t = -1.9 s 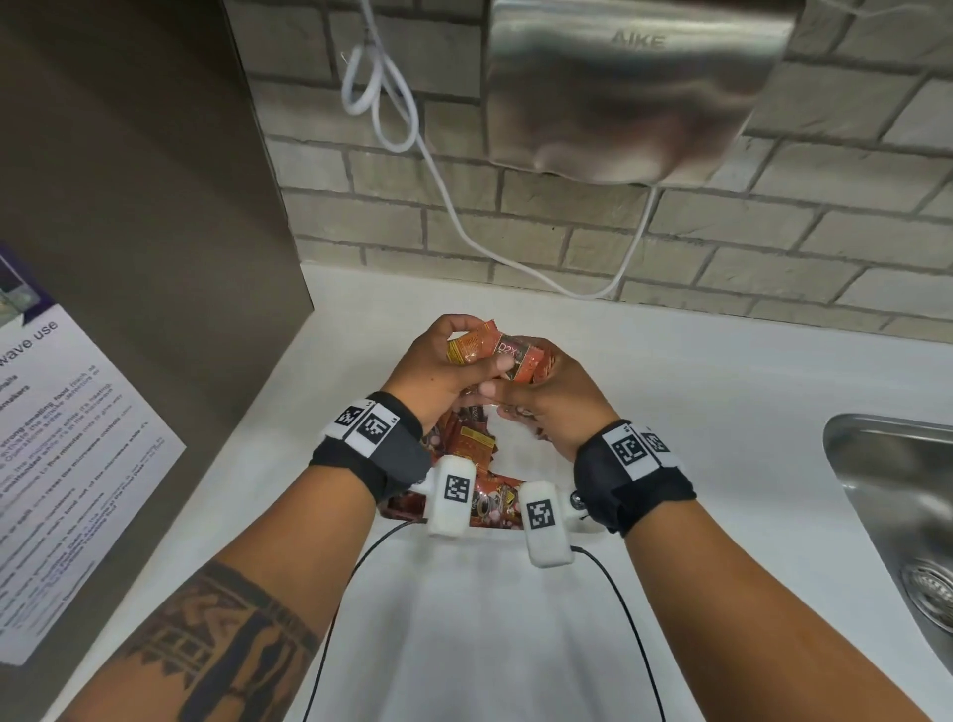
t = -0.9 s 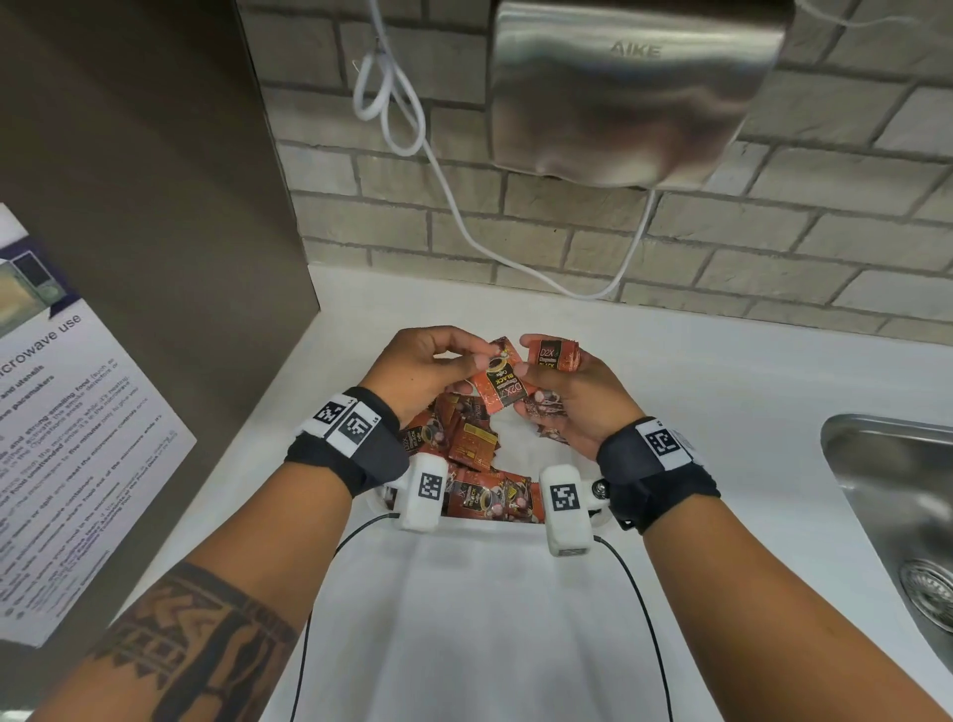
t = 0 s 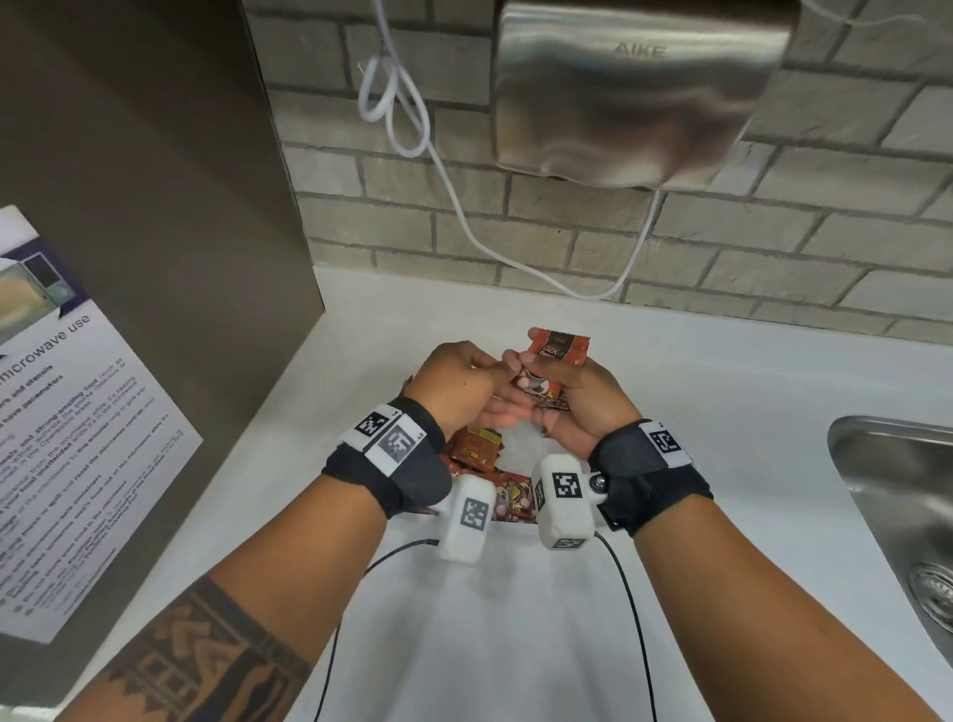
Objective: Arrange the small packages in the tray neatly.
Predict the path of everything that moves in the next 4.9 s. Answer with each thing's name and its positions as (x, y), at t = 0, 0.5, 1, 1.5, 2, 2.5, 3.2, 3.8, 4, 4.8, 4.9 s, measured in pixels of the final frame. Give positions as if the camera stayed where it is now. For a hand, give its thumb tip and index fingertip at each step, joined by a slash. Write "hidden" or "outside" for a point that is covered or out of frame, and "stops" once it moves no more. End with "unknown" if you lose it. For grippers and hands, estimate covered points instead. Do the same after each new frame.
stack of orange coffee sachets: (549, 368) (527, 396) (516, 393) (525, 371) (528, 378) (534, 371) (533, 439) (556, 469) (554, 472) (550, 472) (545, 465)
orange coffee sachet: hidden hidden hidden hidden hidden (554, 379) (579, 414) (577, 421) (578, 423) hidden hidden
left hand: (520, 354)/(504, 370) (541, 425)/(558, 360) (509, 406)/(542, 354) (550, 374)/(550, 328) (554, 378)/(561, 349) (572, 412)/(569, 366) (546, 455)/(535, 454) (587, 464)/(570, 470) (587, 464)/(564, 472) (567, 472)/(567, 474) (570, 466)/(571, 463)
right hand: (521, 359)/(524, 339) (505, 377)/(497, 369) (507, 375)/(504, 373) (528, 380)/(520, 367) (563, 356)/(570, 325) (567, 357)/(565, 356) (599, 389)/(593, 397) (581, 422)/(577, 420) (583, 426)/(581, 414) (585, 419)/(582, 407) (586, 404)/(586, 401)

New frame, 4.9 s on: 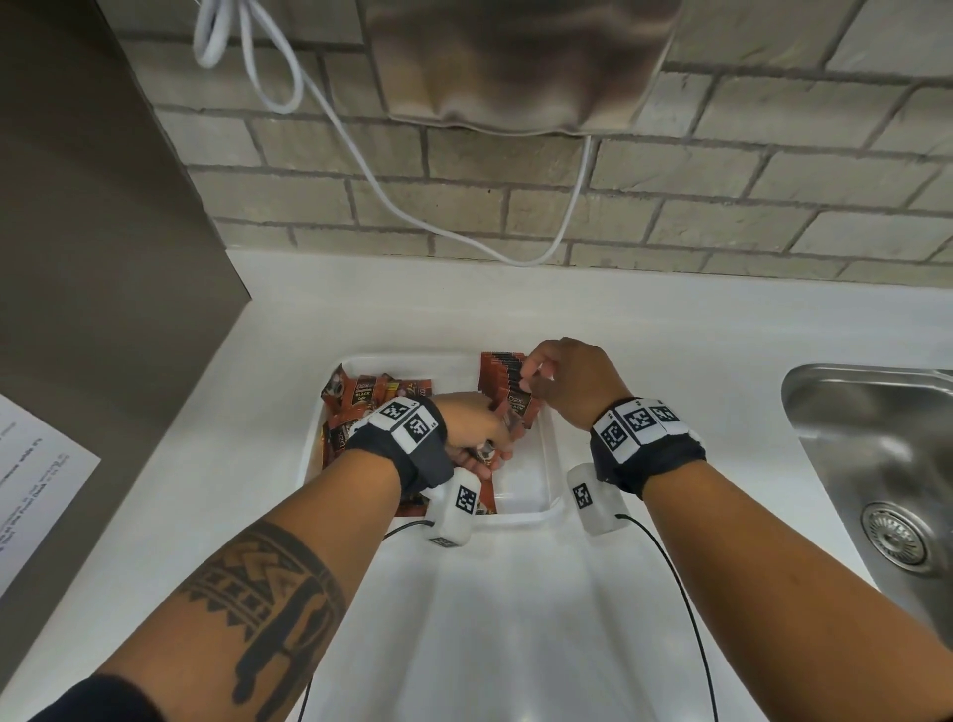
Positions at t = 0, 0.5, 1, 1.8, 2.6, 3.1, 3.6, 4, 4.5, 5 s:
stack of orange coffee sachets: (485, 450) (485, 376) (475, 377) hidden (483, 453) (488, 375) (471, 402) hidden hidden hidden
orange coffee sachet: hidden (495, 375) (504, 376) (520, 404) hidden hidden hidden hidden hidden hidden
orange coffee sachet: hidden hidden hidden hidden hidden (500, 375) (521, 390) (518, 415) stops
left hand: (510, 448)/(513, 445) (517, 398)/(522, 376) (514, 406)/(516, 383) (526, 455)/(500, 457) (505, 447)/(503, 444) (519, 405)/(527, 380) (501, 432)/(485, 433) (523, 459)/(492, 464) stops
right hand: (525, 381)/(524, 377) (514, 371)/(517, 368) (520, 355)/(520, 357) (524, 398)/(518, 401) (536, 385)/(531, 383) (521, 373)/(519, 372) (548, 359)/(543, 364) (535, 404)/(523, 410) (531, 405)/(525, 394) (529, 409)/(525, 397)

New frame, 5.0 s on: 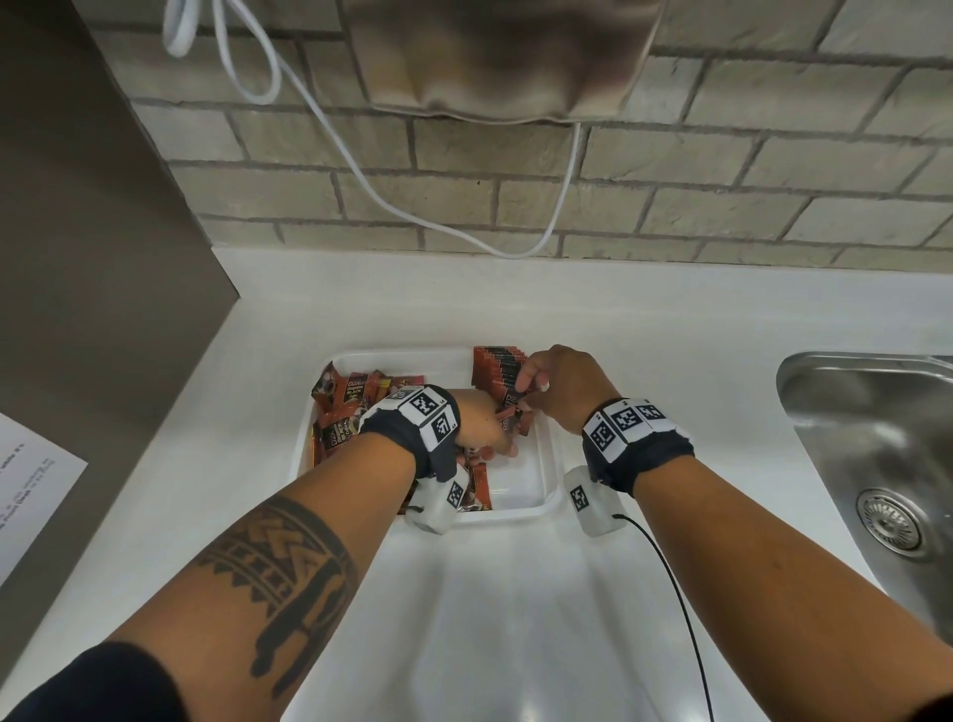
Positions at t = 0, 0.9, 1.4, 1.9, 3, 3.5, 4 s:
stack of orange coffee sachets: hidden (472, 373) hidden hidden (492, 387) (453, 416) hidden
orange coffee sachet: hidden (498, 353) (515, 413) (520, 410) hidden hidden hidden
orange coffee sachet: hidden hidden hidden hidden (504, 374) (510, 396) (518, 413)
left hand: (518, 450)/(490, 456) (511, 391)/(510, 379) (513, 450)/(485, 454) (523, 452)/(498, 458) (515, 413)/(529, 404) (472, 442)/(448, 450) (521, 459)/(495, 469)
right hand: (522, 403)/(518, 392) (518, 336)/(517, 338) (518, 401)/(515, 406) (519, 403)/(523, 392) (521, 364)/(523, 365) (528, 369)/(523, 372) (525, 402)/(518, 409)

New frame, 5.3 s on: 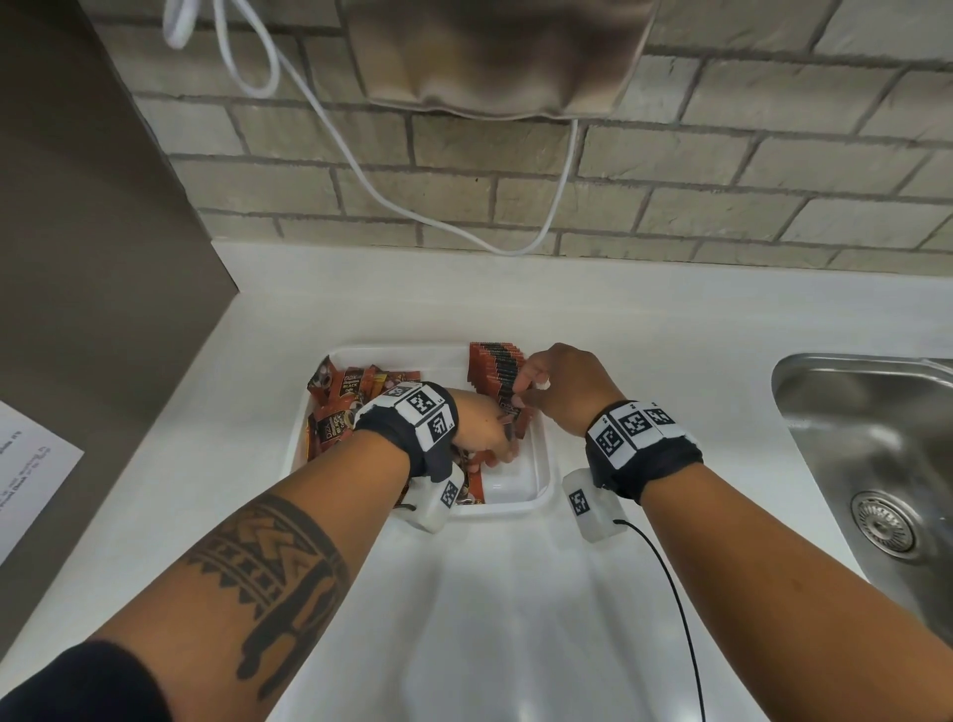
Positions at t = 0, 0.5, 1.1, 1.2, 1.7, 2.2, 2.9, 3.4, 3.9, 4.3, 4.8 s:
stack of orange coffee sachets: hidden (493, 375) (507, 407) (510, 412) hidden hidden hidden hidden hidden hidden hidden
bunch of orange coffee sachets: hidden hidden hidden hidden hidden hidden hidden (405, 469) (402, 453) (417, 454) (443, 429)
left hand: (512, 456)/(498, 462) (507, 422)/(518, 402) (499, 441)/(448, 437) (505, 443)/(469, 446) (516, 458)/(504, 442) (522, 459)/(507, 452) (426, 410)/(436, 422) (379, 429)/(406, 426) (377, 430)/(403, 424) (370, 434)/(413, 423) (389, 411)/(416, 417)
right hand: (516, 397)/(517, 391) (517, 367)/(521, 368) (526, 384)/(524, 387) (524, 392)/(520, 396) (527, 410)/(521, 399) (526, 412)/(520, 398) (512, 398)/(495, 407) (408, 465)/(433, 450) (403, 466)/(426, 458) (422, 451)/(441, 449) (451, 423)/(462, 423)

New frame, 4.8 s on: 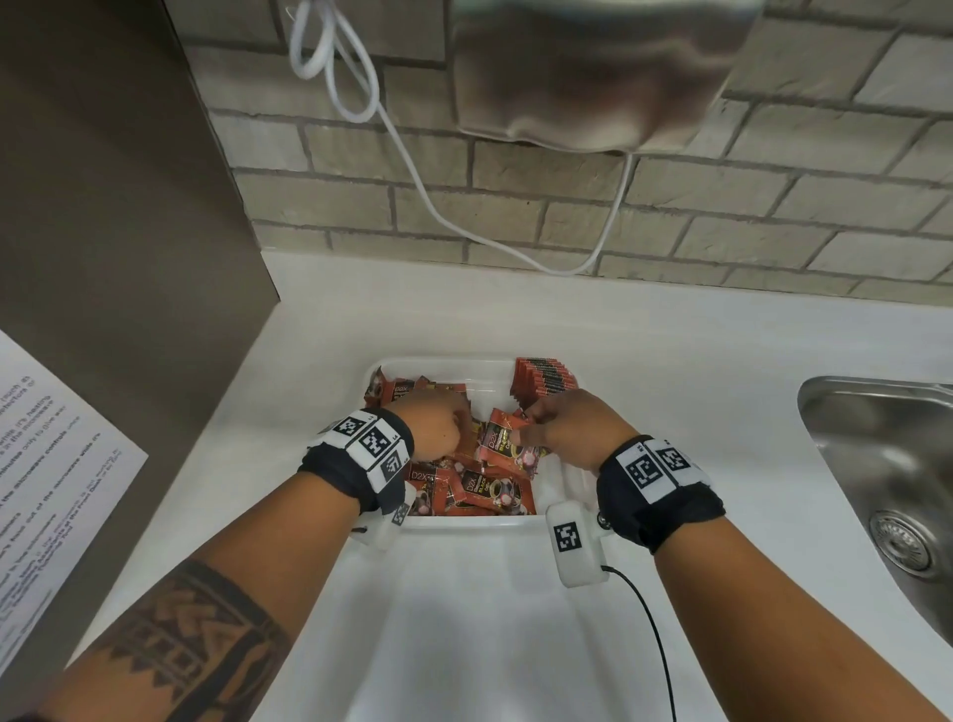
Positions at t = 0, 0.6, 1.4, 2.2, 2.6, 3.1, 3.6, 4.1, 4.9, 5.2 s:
bunch of orange coffee sachets: (503, 441) (452, 396) (460, 407) (481, 386) (480, 384) (481, 391) (513, 375) (510, 376) (514, 375) (500, 380)
left hand: (450, 422)/(472, 429) (459, 403)/(456, 380) (472, 413)/(464, 390) (466, 410)/(485, 361) (485, 386)/(486, 360) (495, 381)/(489, 358) (530, 385)/(531, 367) (521, 396)/(514, 360) (509, 356)/(506, 344) (493, 346)/(499, 344)
right hand: (513, 435)/(522, 435) (495, 460)/(502, 458) (515, 483)/(520, 473) (511, 389)/(518, 391) (497, 388)/(506, 378) (507, 374)/(519, 367) (508, 356)/(514, 342) (515, 372)/(517, 356) (512, 382)/(517, 354) (525, 381)/(529, 369)

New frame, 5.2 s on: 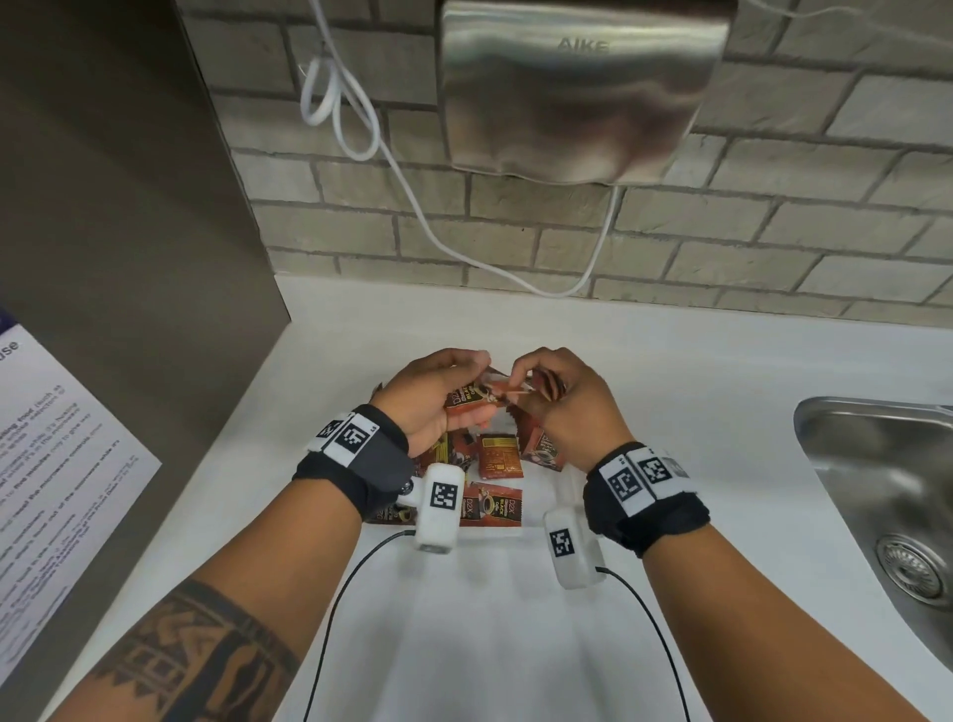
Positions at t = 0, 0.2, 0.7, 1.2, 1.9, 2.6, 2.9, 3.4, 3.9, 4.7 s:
bunch of orange coffee sachets: (488, 395) (497, 386) (509, 387) (513, 392) (508, 406) (529, 393) (517, 413) (528, 428) (512, 419) (511, 400)
left hand: (483, 362)/(490, 361) (491, 378)/(486, 355) (504, 388)/(493, 358) (504, 399)/(514, 361) (509, 374)/(502, 348) (487, 385)/(485, 347) (498, 380)/(497, 357) (530, 452)/(571, 380) (508, 438)/(544, 384) (524, 434)/(529, 385)
right hand: (513, 395)/(515, 384) (541, 384)/(531, 355) (516, 397)/(517, 372) (542, 367)/(547, 328) (491, 444)/(477, 419) (514, 391)/(516, 363) (490, 404)/(483, 408) (499, 404)/(486, 379) (507, 397)/(498, 392) (519, 401)/(521, 395)

